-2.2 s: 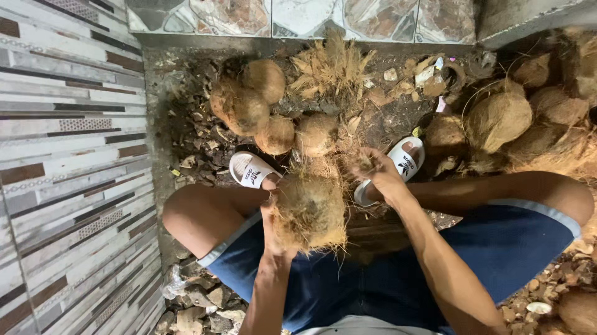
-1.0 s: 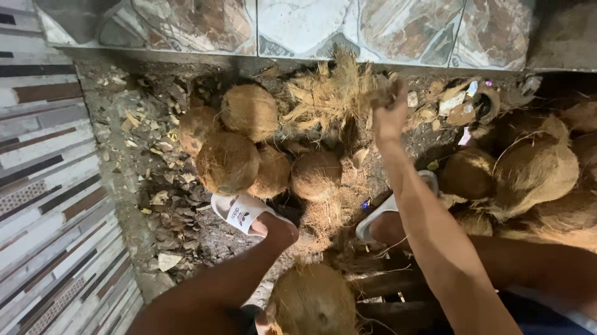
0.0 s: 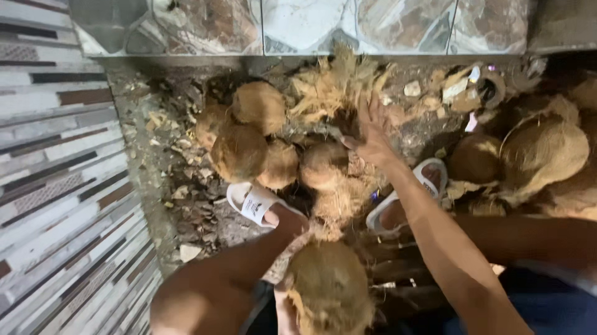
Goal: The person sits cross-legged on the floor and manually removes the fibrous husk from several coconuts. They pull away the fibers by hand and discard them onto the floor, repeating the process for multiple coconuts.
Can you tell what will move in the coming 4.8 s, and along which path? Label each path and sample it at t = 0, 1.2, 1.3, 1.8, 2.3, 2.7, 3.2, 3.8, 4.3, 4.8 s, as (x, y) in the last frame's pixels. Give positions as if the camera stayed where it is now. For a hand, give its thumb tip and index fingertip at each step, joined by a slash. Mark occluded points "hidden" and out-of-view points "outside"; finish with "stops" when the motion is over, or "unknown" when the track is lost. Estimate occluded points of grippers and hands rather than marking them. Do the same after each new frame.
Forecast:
hairy brown coconut: (328, 288) (370, 334) (373, 330) outside (373, 331) (376, 330) outside outside outside outside
left hand: (309, 237)/(317, 238) (324, 303)/(342, 269) (332, 299)/(341, 272) (331, 304)/(344, 272) (339, 300)/(350, 267) (342, 312)/(352, 270) (334, 295)/(330, 255) outside/(351, 310) (330, 302)/(352, 278) outside/(355, 280)
right hand: (339, 143)/(363, 95) outside/(402, 302) outside/(408, 310) outside outside outside outside outside outside outside

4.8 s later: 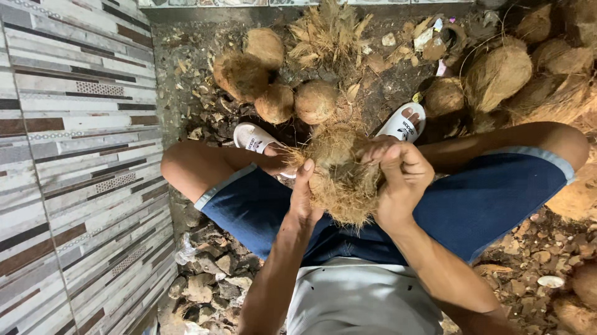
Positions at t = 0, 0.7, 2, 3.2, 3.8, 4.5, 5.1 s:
hairy brown coconut: (342, 175) (335, 182) (336, 181) (339, 186) (327, 180) stops
long strip of coconut fiber: hidden hidden hidden hidden (368, 156) (391, 138) hidden
left hand: (328, 180)/(330, 152) (312, 161)/(325, 153) (308, 153)/(325, 149) (306, 159)/(322, 153) (306, 155)/(325, 146) (299, 155)/(327, 142) (289, 159)/(320, 143)
right hand: (392, 148)/(374, 165) (363, 176)/(347, 182) (385, 154)/(366, 172) (378, 158)/(370, 177) (394, 182)/(361, 146) (391, 135)/(368, 145) (352, 168)/(337, 166)

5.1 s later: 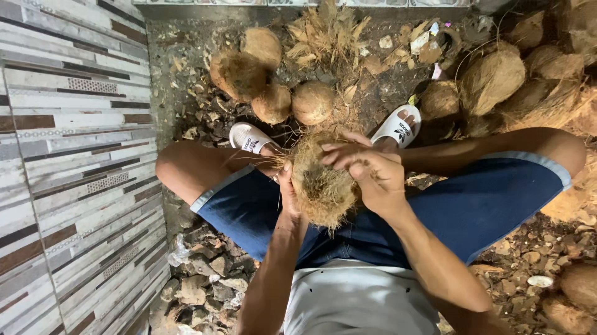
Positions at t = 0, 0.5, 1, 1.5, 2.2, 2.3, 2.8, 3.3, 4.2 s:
hairy brown coconut: (324, 178) (335, 175) (330, 179) (335, 179) (336, 179) (338, 180) (331, 184) (340, 187) (333, 171)
left hand: (288, 159)/(319, 143) (294, 155)/(314, 140) (273, 149)/(308, 144) (305, 158)/(328, 152) (310, 157)/(326, 145) (310, 159)/(323, 147) (309, 156)/(325, 150) (312, 160)/(325, 150) (300, 148)/(331, 150)
right hand: (354, 168)/(338, 166) (406, 150)/(381, 172) (379, 158)/(364, 179) (376, 162)/(349, 158) (410, 152)/(388, 178) (411, 155)/(389, 179) (379, 167)/(359, 187) (419, 164)/(398, 190) (403, 143)/(381, 156)

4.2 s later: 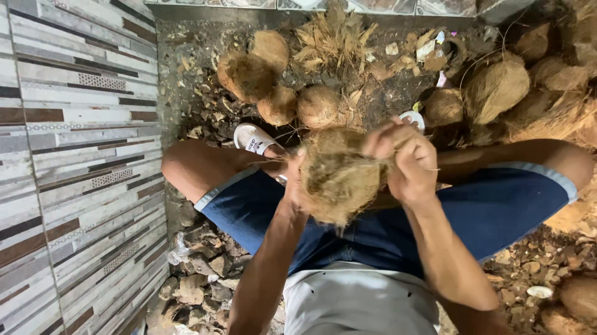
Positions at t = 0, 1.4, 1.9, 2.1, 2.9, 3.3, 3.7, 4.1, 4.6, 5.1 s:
hairy brown coconut: (338, 174) (335, 179) (342, 181) (338, 182) (329, 183) (335, 183) (337, 182) (340, 183) (333, 174) (332, 186)
long strip of coconut fiber: hidden (380, 157) (396, 148) (387, 153) (379, 174) (359, 159) (379, 143) (426, 145) (387, 142) (397, 142)
left hand: (306, 150)/(336, 153) (307, 152)/(341, 147) (309, 156)/(337, 153) (307, 152)/(332, 151) (316, 157)/(326, 155) (309, 165)/(322, 154) (318, 169)/(329, 153) (309, 165)/(317, 162) (301, 153)/(315, 149) (291, 167)/(305, 154)
right hand: (410, 148)/(387, 160) (375, 170)/(357, 154) (383, 157)/(377, 151) (376, 168)/(372, 147) (358, 206)/(356, 188) (373, 162)/(374, 174) (405, 130)/(389, 169) (431, 125)/(418, 170) (369, 155)/(375, 131) (398, 143)/(383, 167)

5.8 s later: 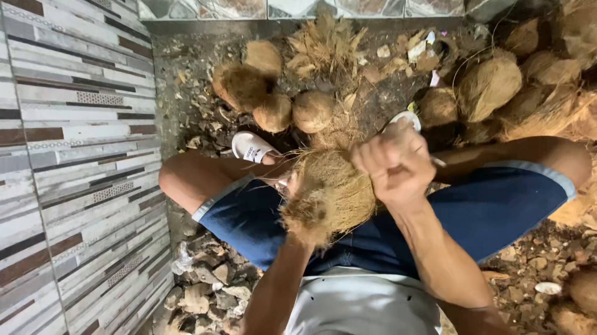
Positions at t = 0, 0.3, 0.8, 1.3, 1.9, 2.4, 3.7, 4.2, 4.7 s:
hairy brown coconut: (330, 193) (332, 191) (328, 190) (329, 186) (321, 179) (323, 184) (302, 178) (297, 176) (308, 175)
long strip of coconut fiber: (396, 138) (421, 128) (397, 128) (402, 121) (427, 110) (363, 109) (419, 104) (400, 90) (440, 110)
left hand: (325, 151)/(345, 153) (303, 159)/(329, 154) (294, 158)/(332, 156) (291, 158)/(337, 154) (273, 168)/(309, 164) (271, 170)/(302, 168) (268, 177)/(289, 176) (264, 181)/(282, 180) (261, 185)/(276, 184)
right hand: (399, 148)/(391, 169) (414, 140)/(415, 151) (389, 133)/(380, 154) (429, 123)/(393, 122) (410, 126)/(408, 132) (392, 126)/(361, 129) (421, 130)/(393, 140) (401, 111)/(369, 132) (423, 128)/(391, 144)

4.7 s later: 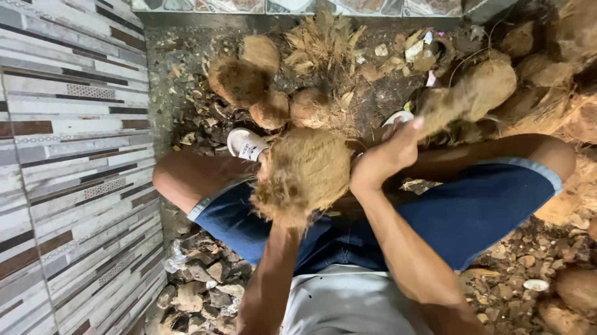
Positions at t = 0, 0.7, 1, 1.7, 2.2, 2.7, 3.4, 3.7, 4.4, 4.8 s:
hairy brown coconut: (304, 173) (272, 167) (283, 166) (290, 168) (297, 225) (296, 235) (291, 180) (303, 161) (335, 175) (332, 191)
long strip of coconut fiber: (440, 110) (444, 75) (365, 89) (359, 92) (374, 40) (339, 38) (347, 40) stops
left hand: (256, 183)/(271, 183) (263, 168)/(277, 170) (256, 164)/(268, 166) (257, 149)/(288, 141) (261, 176)/(278, 176) (294, 190)/(280, 182) (249, 125)/(263, 126) (272, 128)/(298, 134) (286, 171)/(311, 158) (298, 175)/(311, 167)
right hand: (423, 128)/(391, 144) (426, 91)/(401, 114) (361, 110)/(347, 126) (354, 101)/(370, 98) (359, 44)/(366, 44) (298, 60)/(334, 32) (336, 65)/(345, 55) (338, 107)/(326, 127) (351, 208)/(366, 145) (375, 204)/(360, 161)

